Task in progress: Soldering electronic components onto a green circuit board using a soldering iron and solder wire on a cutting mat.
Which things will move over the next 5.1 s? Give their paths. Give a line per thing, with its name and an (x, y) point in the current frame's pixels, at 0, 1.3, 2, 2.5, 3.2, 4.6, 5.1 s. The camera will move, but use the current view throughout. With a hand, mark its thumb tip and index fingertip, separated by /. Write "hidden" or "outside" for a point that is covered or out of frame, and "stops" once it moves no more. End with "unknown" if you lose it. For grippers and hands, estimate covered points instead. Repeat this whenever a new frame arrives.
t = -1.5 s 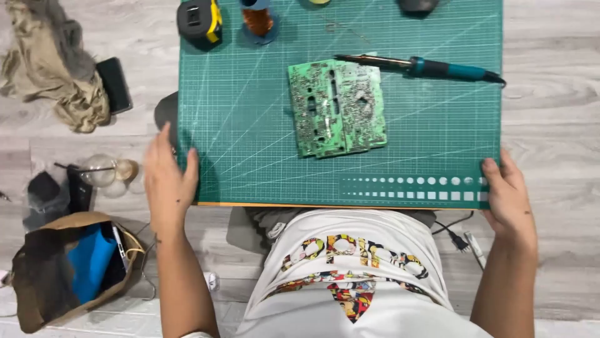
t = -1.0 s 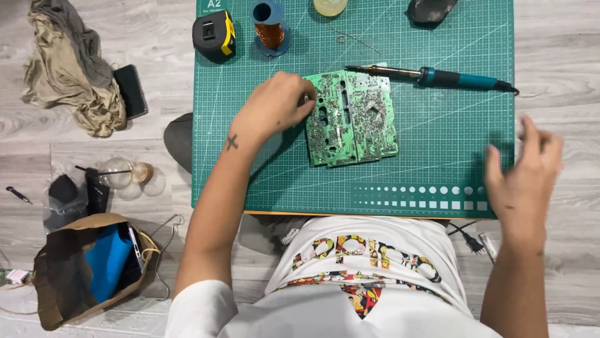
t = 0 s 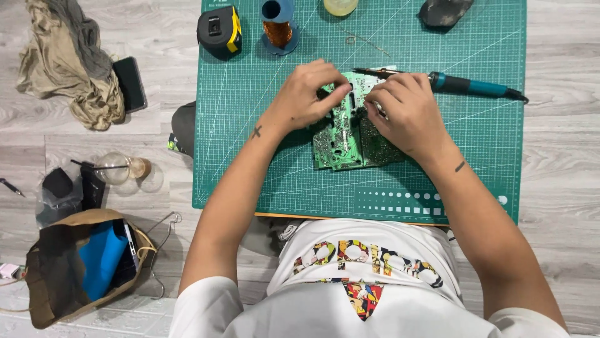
left hand: (350, 87)/(345, 93) (362, 100)/(366, 98) (365, 99)/(373, 87) (361, 92)/(367, 89) (360, 91)/(366, 88) (366, 95)/(370, 81) (357, 78)/(361, 84)
right hand: (367, 99)/(371, 101) (373, 101)/(372, 97) (380, 92)/(378, 92) (379, 92)/(379, 92) (378, 91)/(380, 89) (379, 92)/(380, 95) (380, 95)/(380, 97)

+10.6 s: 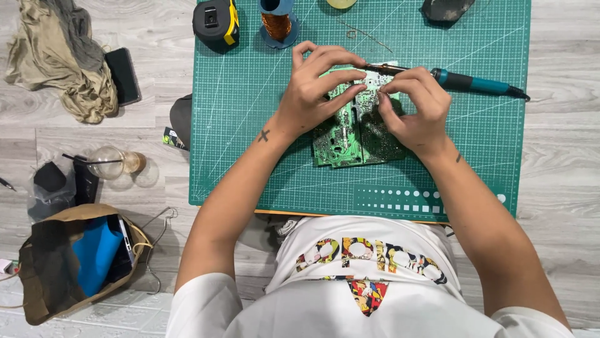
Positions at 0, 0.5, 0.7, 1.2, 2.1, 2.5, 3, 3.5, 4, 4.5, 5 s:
left hand: (366, 87)/(365, 79) (355, 78)/(352, 73) (358, 81)/(352, 70) (364, 86)/(359, 85) (370, 90)/(370, 93) (366, 88)/(370, 87) (367, 92)/(373, 89) (372, 97)/(369, 93) (367, 91)/(367, 94) (363, 83)/(365, 82) (368, 88)/(368, 83)
right hand: (380, 88)/(385, 89) (390, 84)/(395, 85) (391, 84)/(398, 83) (383, 90)/(394, 74) (376, 89)/(376, 93) (391, 79)/(378, 85) (376, 86)/(374, 89) (373, 90)/(372, 93) (374, 89)/(373, 96) (382, 80)/(381, 80) (377, 87)/(384, 74)

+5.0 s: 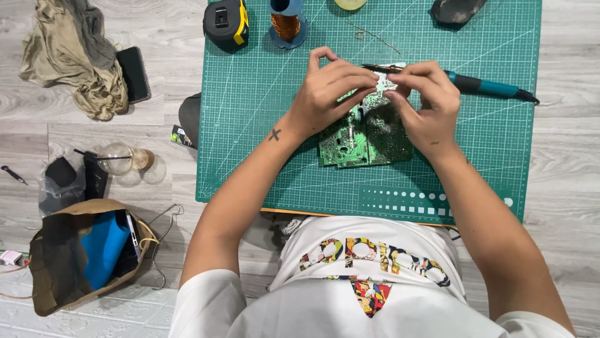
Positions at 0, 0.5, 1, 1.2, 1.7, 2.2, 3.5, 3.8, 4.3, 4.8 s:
teal and black soldering iron: (452, 82) (452, 82) (452, 82) (452, 82) (452, 82) (446, 81) (481, 63) (482, 59) stops
left hand: (375, 90)/(375, 85) (377, 95)/(376, 88) (375, 92)/(375, 89) (378, 96)/(376, 88) (376, 97)/(377, 89) (355, 79)/(355, 78) (362, 88)/(362, 87) (361, 88)/(362, 87) (359, 85)/(360, 84) (358, 84)/(358, 84)
right hand: (384, 88)/(390, 76) (384, 88)/(387, 84) (380, 92)/(384, 90) (379, 92)/(382, 88) (380, 88)/(382, 84) (427, 82)/(446, 62) (487, 37)/(471, 46) (471, 43)/(480, 49) (465, 43)/(470, 52) (465, 42)/(469, 53)

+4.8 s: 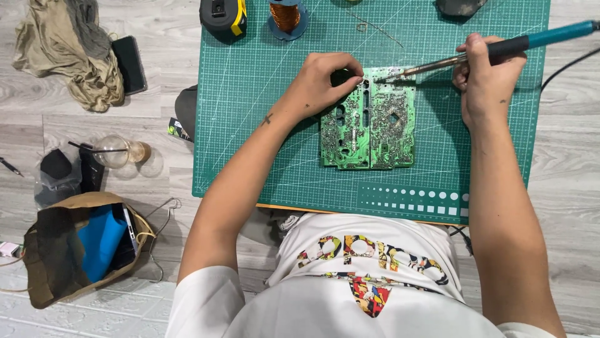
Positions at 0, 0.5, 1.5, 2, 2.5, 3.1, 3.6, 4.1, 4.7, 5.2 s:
right hand: (473, 35)/(477, 46) (491, 31)/(499, 43) (485, 35)/(499, 43) (483, 34)/(491, 44) (485, 33)/(498, 42) (481, 32)/(492, 42) (483, 33)/(498, 40) (480, 35)/(497, 40) (479, 35)/(489, 44) (478, 36)/(482, 46)

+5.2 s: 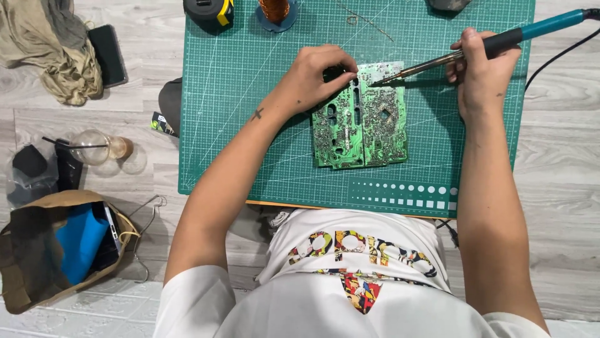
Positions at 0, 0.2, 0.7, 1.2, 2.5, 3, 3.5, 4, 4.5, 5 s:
right hand: (468, 30)/(472, 41) (466, 31)/(474, 39) (470, 30)/(473, 39) (473, 28)/(471, 40) (476, 30)/(485, 36) (476, 28)/(474, 42) (478, 29)/(485, 36) (476, 27)/(475, 41) (477, 26)/(482, 37) (477, 26)/(475, 40)

